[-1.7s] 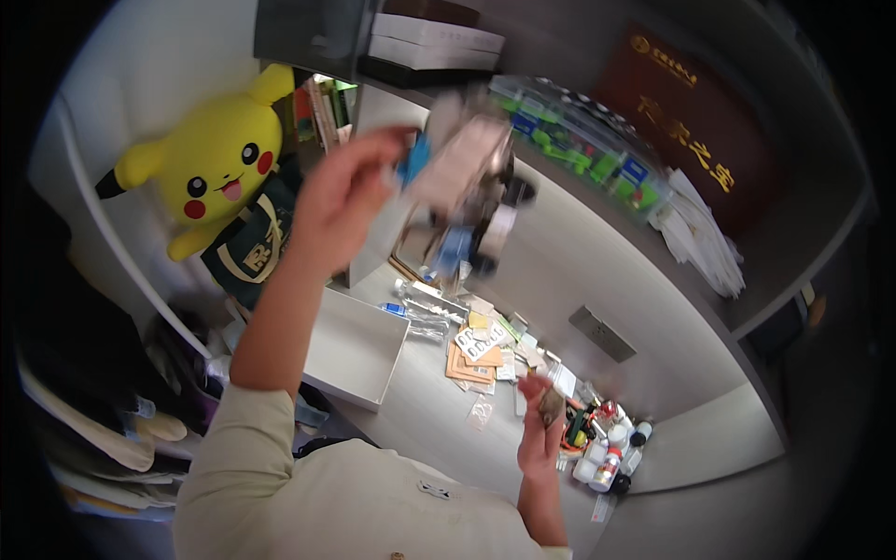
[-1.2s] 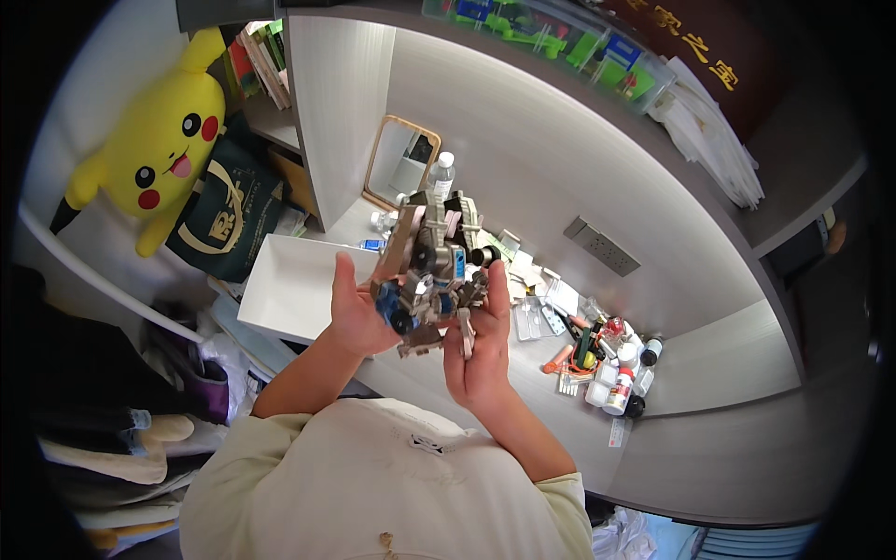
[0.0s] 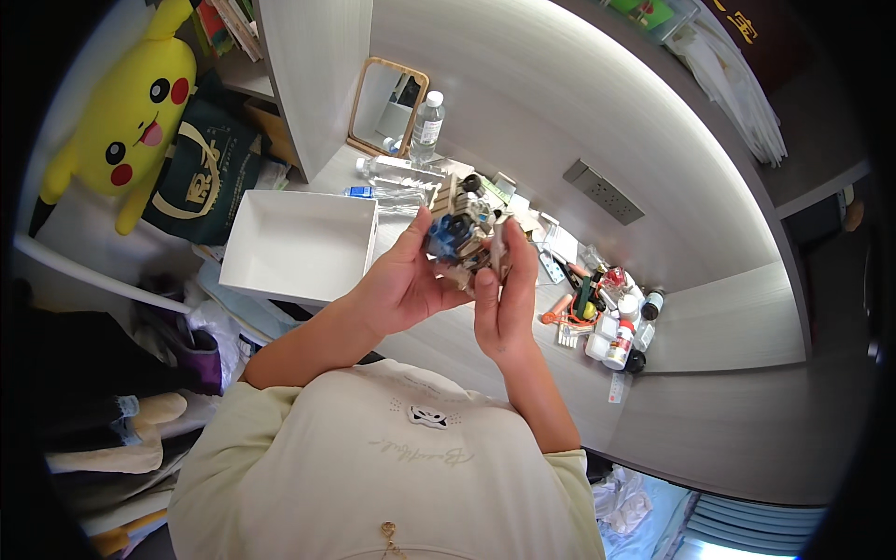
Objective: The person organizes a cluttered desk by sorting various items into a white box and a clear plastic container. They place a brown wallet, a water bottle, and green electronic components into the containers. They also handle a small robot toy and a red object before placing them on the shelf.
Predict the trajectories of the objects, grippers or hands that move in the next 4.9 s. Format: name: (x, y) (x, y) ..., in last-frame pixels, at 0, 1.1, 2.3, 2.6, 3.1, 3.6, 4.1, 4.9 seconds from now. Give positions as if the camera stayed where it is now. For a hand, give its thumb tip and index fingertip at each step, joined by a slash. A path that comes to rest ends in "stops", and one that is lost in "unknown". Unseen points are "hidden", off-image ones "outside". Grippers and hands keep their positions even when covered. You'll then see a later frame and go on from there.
gray and blue robot toy: (459, 230) (469, 282) (463, 279) (464, 278) (465, 273) (463, 276) (460, 278) (460, 297)
small flat gray-brown toy part: (498, 249) (539, 233) (533, 252) (541, 255) (537, 254) (564, 279) (529, 272) (530, 301)
left hand: (420, 204)/(477, 219) (428, 285)/(456, 252) (444, 275)/(459, 267) (445, 275)/(458, 266) (448, 267)/(460, 257) (439, 266)/(460, 266) (430, 262)/(456, 274) (437, 280)/(459, 284)
right hand: (489, 267)/(516, 220) (553, 253)/(544, 221) (548, 266)/(539, 236) (550, 270)/(552, 240) (540, 283)/(556, 247) (549, 280)/(576, 252) (521, 288)/(529, 249) (525, 355)/(535, 262)

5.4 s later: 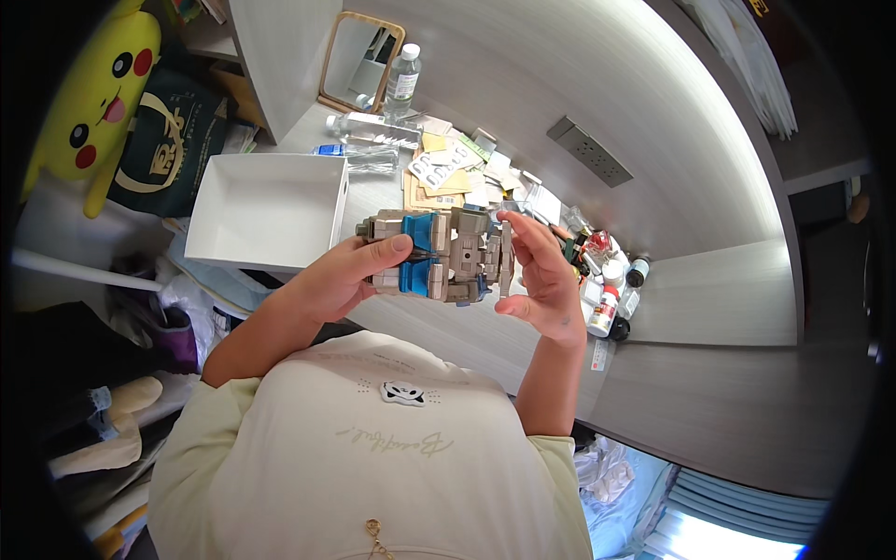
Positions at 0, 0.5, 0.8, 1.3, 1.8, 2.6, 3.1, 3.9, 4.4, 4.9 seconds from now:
gray and blue robot toy: (431, 255) (431, 248) (430, 248) (428, 251) (431, 248) (406, 225) hidden hidden hidden hidden
small flat gray-brown toy part: (505, 258) (500, 254) (496, 256) (494, 259) (525, 246) (447, 184) hidden hidden hidden hidden
left hand: (404, 237)/(428, 238) (405, 225)/(428, 232) (401, 225)/(429, 230) (397, 233)/(426, 234) (391, 227)/(422, 234) (372, 209)/(410, 212) unknown
right hand: (501, 324)/(511, 215) (485, 314)/(509, 214) (478, 311)/(508, 212) (472, 314)/(512, 215) (505, 275)/(537, 219) (422, 268)/(437, 190) unknown

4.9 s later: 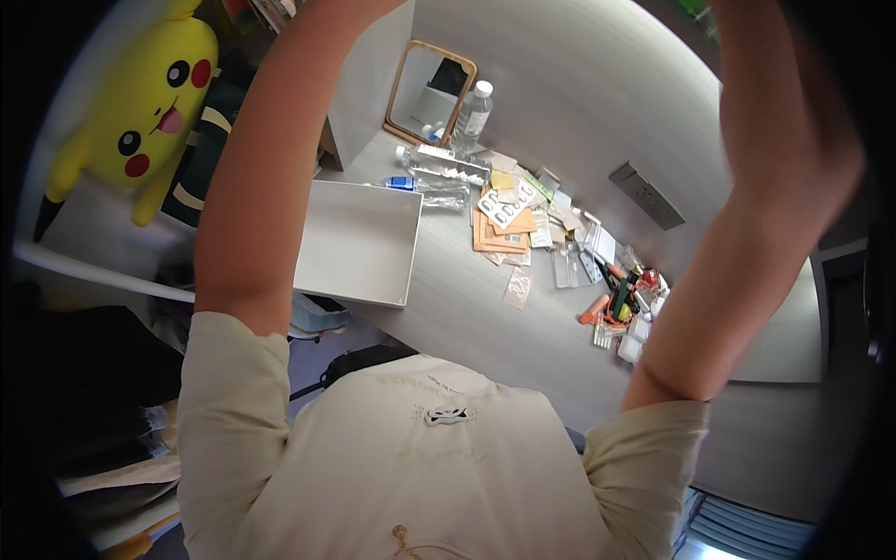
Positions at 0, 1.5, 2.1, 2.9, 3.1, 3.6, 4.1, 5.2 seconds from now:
white open box: (356, 244) (496, 330) (514, 345) (509, 336) stops
water bottle with blue label: (426, 190) (426, 190) (432, 203) (391, 116) (396, 116) (410, 104) stops
clear water bottle with white label: (442, 165) (442, 165) (442, 165) (442, 165) (442, 165) (447, 165) (426, 151) (396, 121)
left hand: outside (416, 319)/(414, 292) (393, 227)/(392, 197) (395, 84)/(369, 83) (399, 82)/(370, 83) (408, 172)/(417, 152) (397, 143)/(396, 127) (478, 105)/(477, 82)
right hand: (736, 63)/(738, 4) (547, 376)/(561, 352) (571, 391)/(582, 369) (568, 383)/(579, 366) (566, 383)/(577, 367) (566, 382)/(574, 365) stops

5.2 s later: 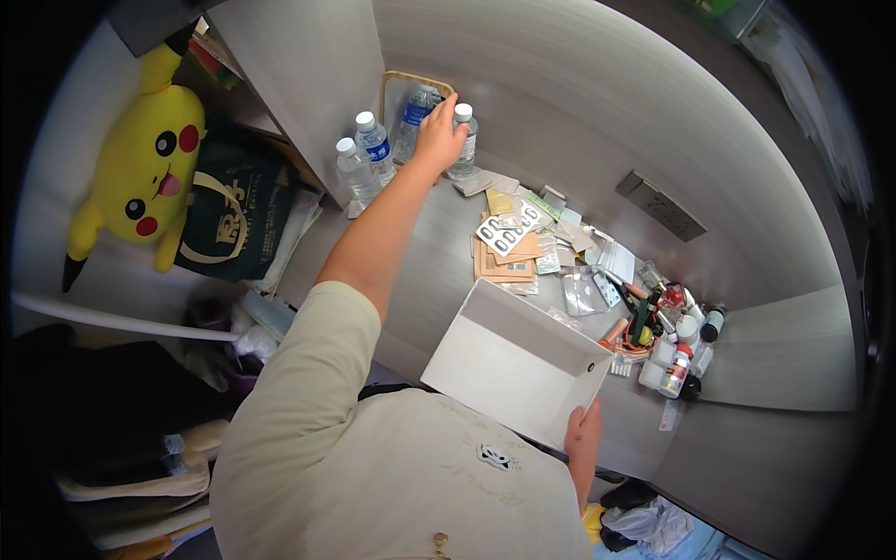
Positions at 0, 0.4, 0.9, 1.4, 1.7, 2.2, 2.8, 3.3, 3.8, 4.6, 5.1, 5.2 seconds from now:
clear water bottle with white label: (462, 141) (472, 151) (435, 191) (418, 204) (457, 165) (469, 147) stops
white sticker sheet with black ovals: (508, 228) (508, 228) (508, 228) (508, 228) (508, 228) (508, 228) (508, 228) (508, 228) (508, 228) (534, 206) (416, 99) hidden
small clear plastic packet: (354, 210) (354, 210) (354, 210) (354, 210) (354, 210) (354, 210) (354, 210) (373, 203) hidden hidden (469, 248) (469, 248)
left hand: (466, 127)/(462, 103) (480, 141)/(475, 127) (438, 145)/(421, 141) (437, 175)/(428, 167) (471, 133)/(461, 128) (479, 123)/(471, 111) (388, 230)/(367, 209) (364, 215)/(359, 211) (440, 232)/(433, 224) (525, 215)/(523, 210) (368, 125)/(349, 88) outside

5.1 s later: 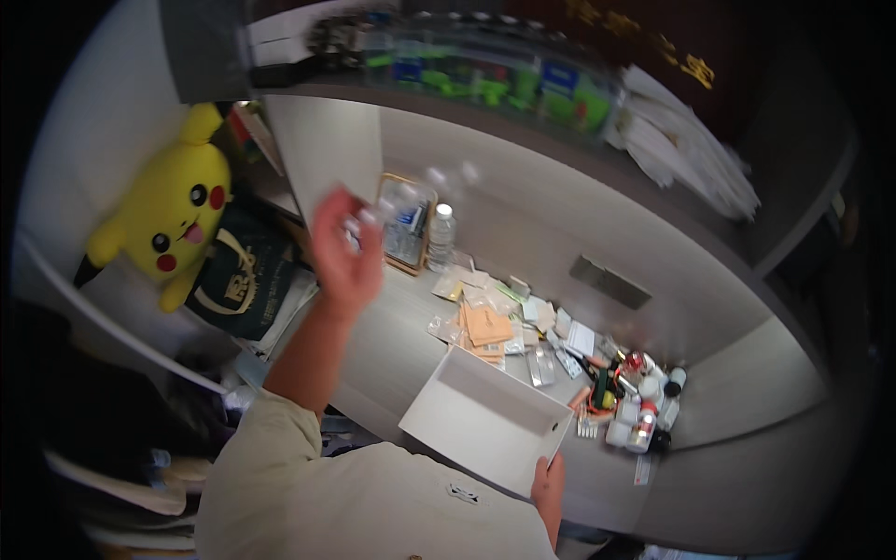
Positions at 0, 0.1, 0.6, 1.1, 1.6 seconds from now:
white open box: (487, 420) (488, 418) (485, 416) (453, 419) (459, 418)
white sticker sheet with black ovals: (406, 203) (297, 39) hidden hidden hidden
left hand: (373, 218)/(365, 191) (273, 95)/(268, 69) outside (372, 243)/(397, 208) (391, 411)/(392, 372)
right hand: (543, 459)/(546, 450) (544, 459)/(547, 452) (540, 454)/(544, 443) (511, 456)/(518, 445) (549, 455)/(564, 446)

